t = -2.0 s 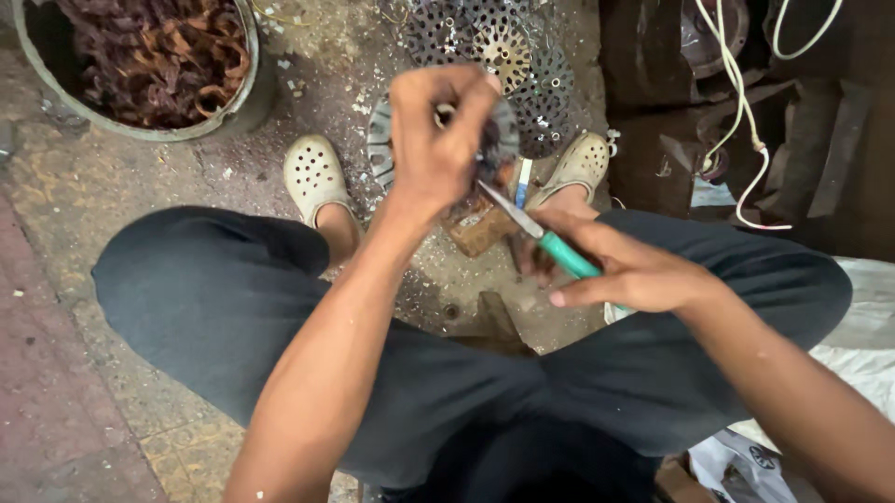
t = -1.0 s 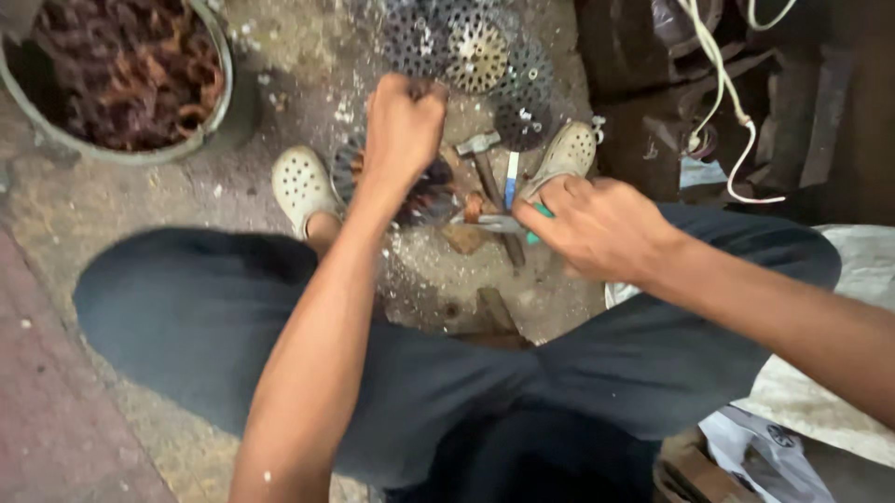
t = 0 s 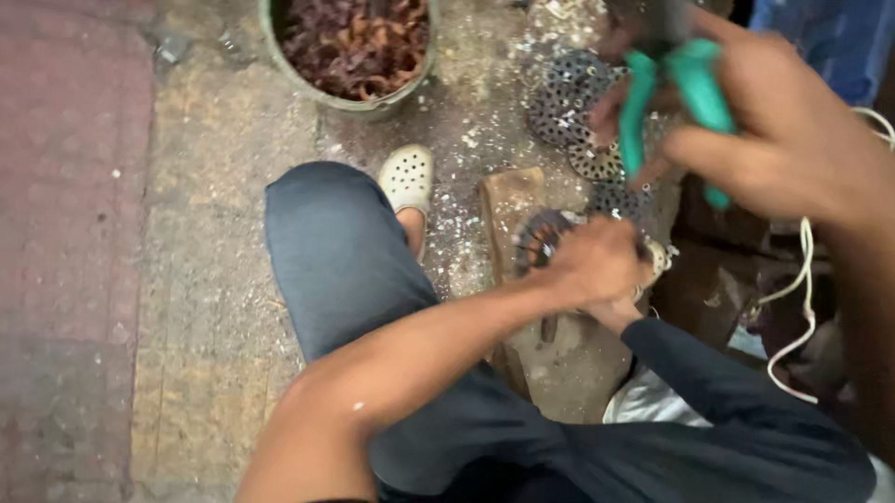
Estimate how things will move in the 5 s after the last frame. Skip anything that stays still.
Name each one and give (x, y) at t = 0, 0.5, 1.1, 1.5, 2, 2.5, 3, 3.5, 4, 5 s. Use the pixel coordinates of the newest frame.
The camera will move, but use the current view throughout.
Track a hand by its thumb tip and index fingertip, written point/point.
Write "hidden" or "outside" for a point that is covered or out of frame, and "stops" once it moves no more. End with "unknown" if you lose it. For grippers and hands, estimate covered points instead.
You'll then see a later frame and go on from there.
round motor stator with shaft and copper windings: (552, 249) (540, 267) (551, 232) (564, 223) (569, 215) (572, 225) (546, 193) (503, 252) (519, 322) (534, 339)
green-handled pliers: (668, 63) (423, 9) (794, 140) (625, 315) (618, 310) (607, 320) (570, 344) (638, 257) (406, 70) (349, 230)
small copper wire coil: (513, 154) (354, 30) (342, 186) (342, 186) (342, 186) (342, 186) (342, 186) (342, 186) (342, 186) hidden
left hand: (642, 265)/(625, 250) (632, 306)/(615, 294) (615, 195)/(603, 203) (617, 179)/(586, 201) (607, 164)/(587, 192) (631, 188)/(600, 208) (642, 209)/(632, 213) (597, 286)/(577, 270) (607, 364)/(600, 344) unknown
right hand: (680, 145)/(624, 57) (467, 6)/(474, 11) (787, 213)/(755, 123) (634, 352)/(609, 307) (611, 331)/(600, 313) (601, 337)/(581, 340) (594, 386)/(564, 327) (627, 281)/(609, 268) (424, 104)/(404, 35) (364, 228)/(359, 225)

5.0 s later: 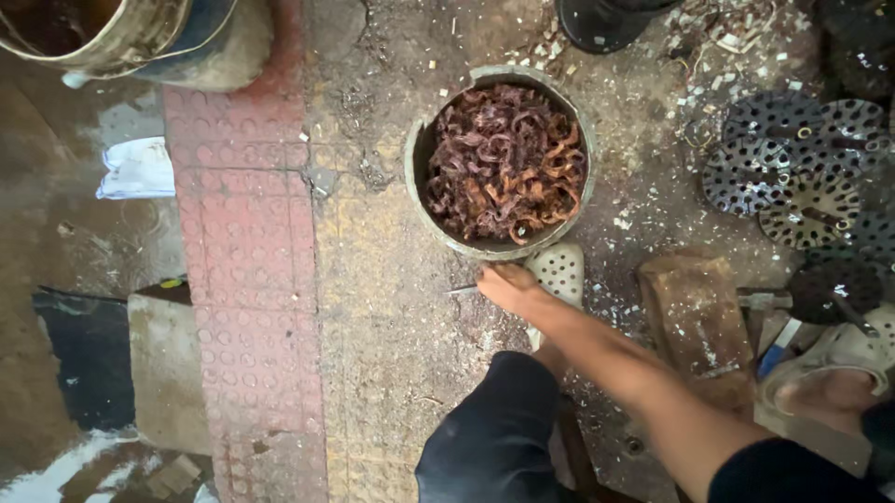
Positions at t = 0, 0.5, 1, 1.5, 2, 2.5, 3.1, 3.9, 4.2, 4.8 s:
round motor stator with shaft and copper windings: (699, 468) (707, 471) (768, 449) (834, 492) (787, 440) (724, 443) (727, 461) (670, 350) (671, 339) (688, 337)
green-handled pliers: (475, 288) (475, 244) outside outside outside outside (867, 459) (732, 350) (731, 328) (669, 361)
right hand: (491, 286)/(485, 281) (492, 260)/(472, 221) outside outside outside/(819, 498) (806, 492)/(875, 445) (805, 486)/(823, 409) (705, 377)/(720, 337) (712, 338)/(712, 316) (662, 344)/(660, 339)

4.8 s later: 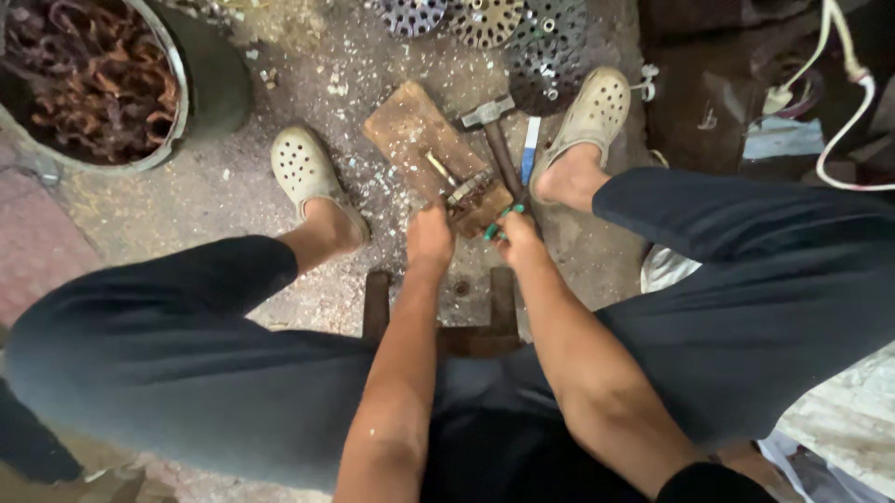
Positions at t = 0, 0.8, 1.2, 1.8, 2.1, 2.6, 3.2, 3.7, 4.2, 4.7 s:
round motor stator with shaft and copper windings: (468, 190) (402, 142) (401, 154) stops
green-handled pliers: (503, 221) (461, 207) stops
hammer with wooden handle: (502, 154) (502, 154) (502, 154) (493, 133) (488, 172) (467, 174) (470, 167) (460, 186) (450, 202) (484, 207)
blue-handled chisel: (529, 151) (529, 151) (521, 136) (503, 151) (494, 159) (477, 173) hidden hidden hidden hidden
left hand: (441, 213)/(441, 201) (381, 173)/(364, 131) (470, 243)/(473, 226) (482, 244)/(482, 234) (471, 191)/(476, 183) (484, 201)/(480, 202) (495, 206)/(489, 210) (501, 193)/(497, 192) (497, 196)/(501, 201) (449, 222)/(449, 224)
right hand: (501, 208)/(497, 204) (504, 194)/(509, 183) (517, 175)/(529, 171) (486, 177)/(506, 162) (480, 172)/(500, 180) (536, 184)/(553, 159) (541, 89)/(543, 85) (326, 169)/(329, 141) (485, 216)/(488, 206) (497, 197)/(486, 210)

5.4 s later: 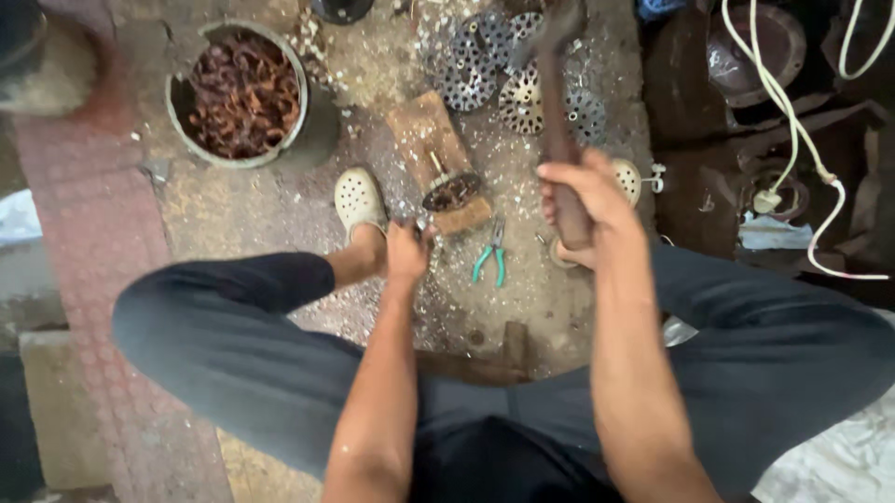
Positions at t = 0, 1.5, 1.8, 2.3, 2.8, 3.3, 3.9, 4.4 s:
hammer with wooden handle: (559, 126) (674, 225) (667, 222) (656, 226) (648, 228) (614, 225) (574, 224) (536, 219)
blue-handled chisel: (421, 226) (404, 160) (399, 162) (411, 164) (423, 158) (439, 164) (442, 169) (446, 172)
left hand: (432, 228)/(418, 226) (408, 160)/(397, 153) (404, 157)/(393, 154) (427, 167)/(413, 162) (434, 167)/(419, 141) (443, 169)/(440, 154) (443, 176)/(442, 165) (444, 190)/(444, 165)
right hand: (546, 176)/(559, 166) (646, 260)/(649, 251) (639, 256)/(642, 247) (632, 256)/(632, 247) (624, 258)/(624, 251) (579, 273)/(587, 263) (556, 271)/(561, 258) (542, 266)/(552, 257)

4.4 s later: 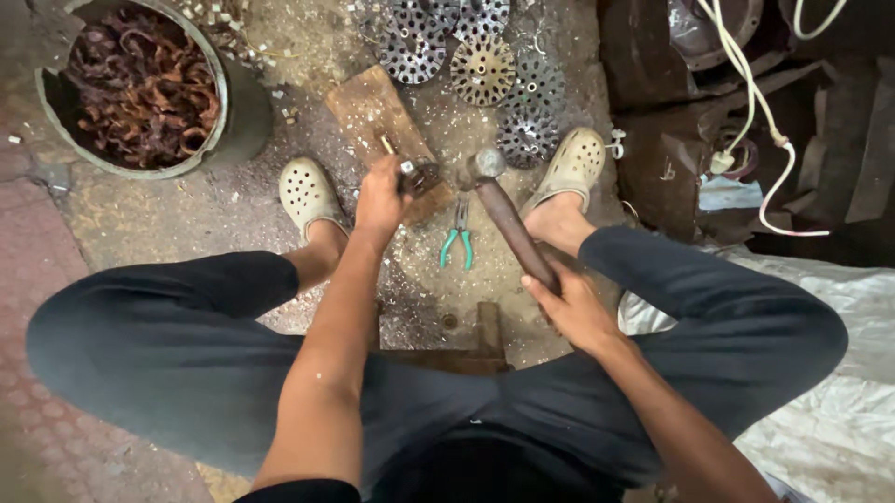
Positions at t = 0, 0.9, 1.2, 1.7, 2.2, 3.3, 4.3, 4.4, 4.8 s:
hammer with wooden handle: (513, 226) (454, 193) (457, 182) (468, 194) (448, 189) (511, 183) (457, 228) (465, 220) (490, 202)
blue-handled chisel: (406, 170) (412, 174) (414, 175) (418, 174) hidden (406, 187) (414, 198) (415, 199) (415, 183)
left hand: (405, 191)/(402, 164) (415, 186)/(414, 163) (411, 188)/(411, 174) (415, 192)/(409, 175) (413, 198)/(403, 165) (407, 194)/(405, 175) (421, 213)/(413, 174) (425, 211)/(414, 176) (415, 213)/(413, 180)
right hand: (525, 281)/(533, 265) (486, 248)/(502, 240) (486, 248)/(504, 237) (467, 230)/(476, 215) (466, 240)/(485, 216) (525, 254)/(521, 247) (490, 272)/(510, 250) (491, 266)/(505, 240) (504, 262)/(518, 241)

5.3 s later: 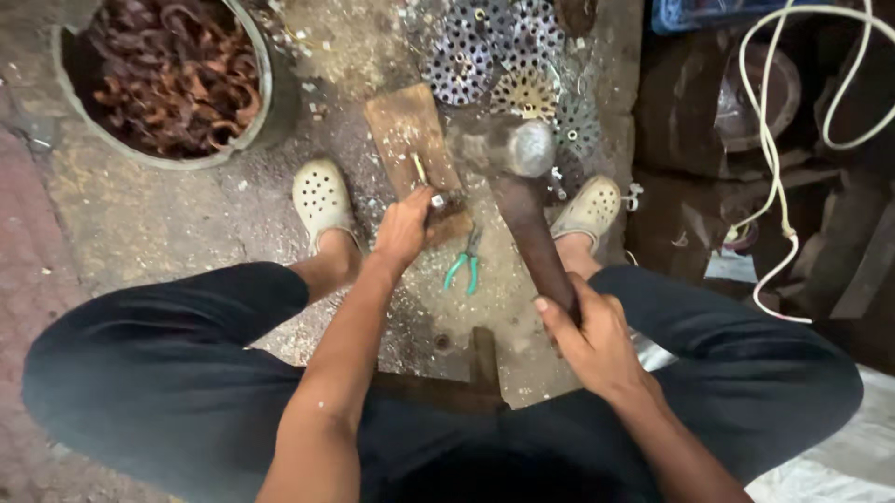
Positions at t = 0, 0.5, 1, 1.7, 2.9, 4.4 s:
round motor stator with shaft and copper windings: (443, 204) (443, 204) (443, 204) (458, 218) (436, 200) (436, 200)
hammer with wooden handle: (529, 231) (497, 259) (557, 301) (568, 321) (486, 253) (506, 240)
blue-handled chisel: (436, 203) (438, 205) (435, 193) (446, 202) (427, 153) (440, 189)
left hand: (431, 232)/(433, 196) (432, 235)/(431, 204) (450, 195)/(439, 186) (457, 206)/(441, 185) (429, 166)/(424, 143) (447, 206)/(441, 188)
right hand: (544, 309)/(551, 296) (508, 318)/(519, 307) (551, 341)/(542, 355) (565, 354)/(551, 368) (481, 288)/(486, 298) (513, 305)/(521, 300)

